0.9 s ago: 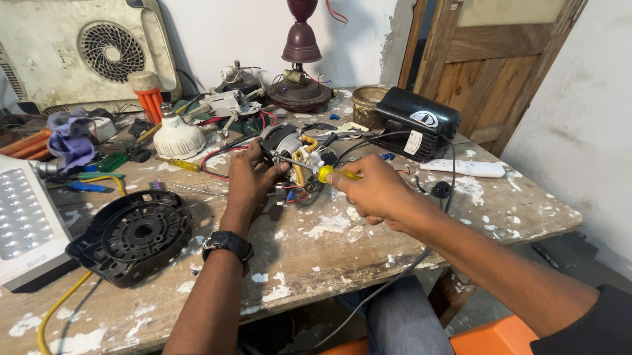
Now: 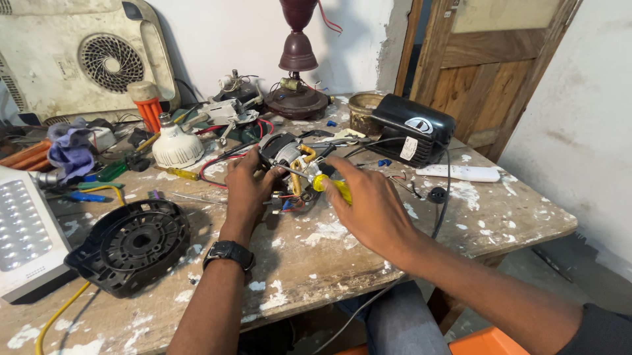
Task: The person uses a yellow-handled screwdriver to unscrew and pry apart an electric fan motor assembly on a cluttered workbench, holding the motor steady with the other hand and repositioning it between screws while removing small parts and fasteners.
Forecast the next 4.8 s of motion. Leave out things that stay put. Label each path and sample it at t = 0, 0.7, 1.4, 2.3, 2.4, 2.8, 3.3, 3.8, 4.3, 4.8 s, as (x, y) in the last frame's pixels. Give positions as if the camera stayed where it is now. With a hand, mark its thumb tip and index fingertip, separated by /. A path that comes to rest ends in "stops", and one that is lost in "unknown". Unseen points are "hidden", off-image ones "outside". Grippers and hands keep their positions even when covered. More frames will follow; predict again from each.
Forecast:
yellow-handled screwdriver: (320, 182) (321, 191) (319, 181) (314, 176) (316, 178) (315, 187) (320, 197) (321, 190) (322, 194) (312, 191)
left hand: (285, 169)/(260, 142) (284, 169)/(261, 143) (286, 169)/(264, 150) (277, 169)/(267, 143) (273, 170)/(278, 159) (271, 173)/(276, 163) (282, 171)/(271, 151) (281, 171)/(263, 151) stops
right hand: (332, 191)/(334, 171) (337, 186)/(327, 193) (319, 182)/(324, 180) (315, 189)/(319, 183) (312, 191)/(309, 175) (326, 202)/(324, 178) (329, 207)/(319, 209) (333, 188)/(332, 205) (332, 198)/(325, 207) (324, 194)/(321, 208)

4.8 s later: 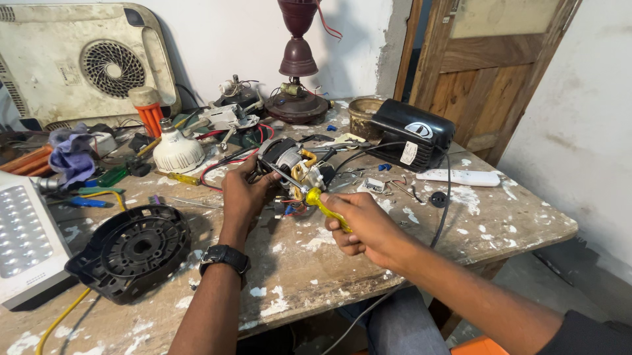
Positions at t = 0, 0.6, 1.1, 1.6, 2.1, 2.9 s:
yellow-handled screwdriver: (313, 196) (322, 202) (320, 201) (319, 197) (319, 193) (325, 183)
left hand: (279, 175)/(260, 153) (278, 173)/(263, 160) (276, 172)/(261, 155) (277, 174)/(271, 170) (279, 174)/(262, 161) (278, 174)/(267, 168)
right hand: (325, 199)/(322, 213) (333, 204)/(332, 220) (332, 202)/(334, 218) (324, 200)/(321, 213) (315, 200)/(320, 188) (347, 200)/(325, 180)

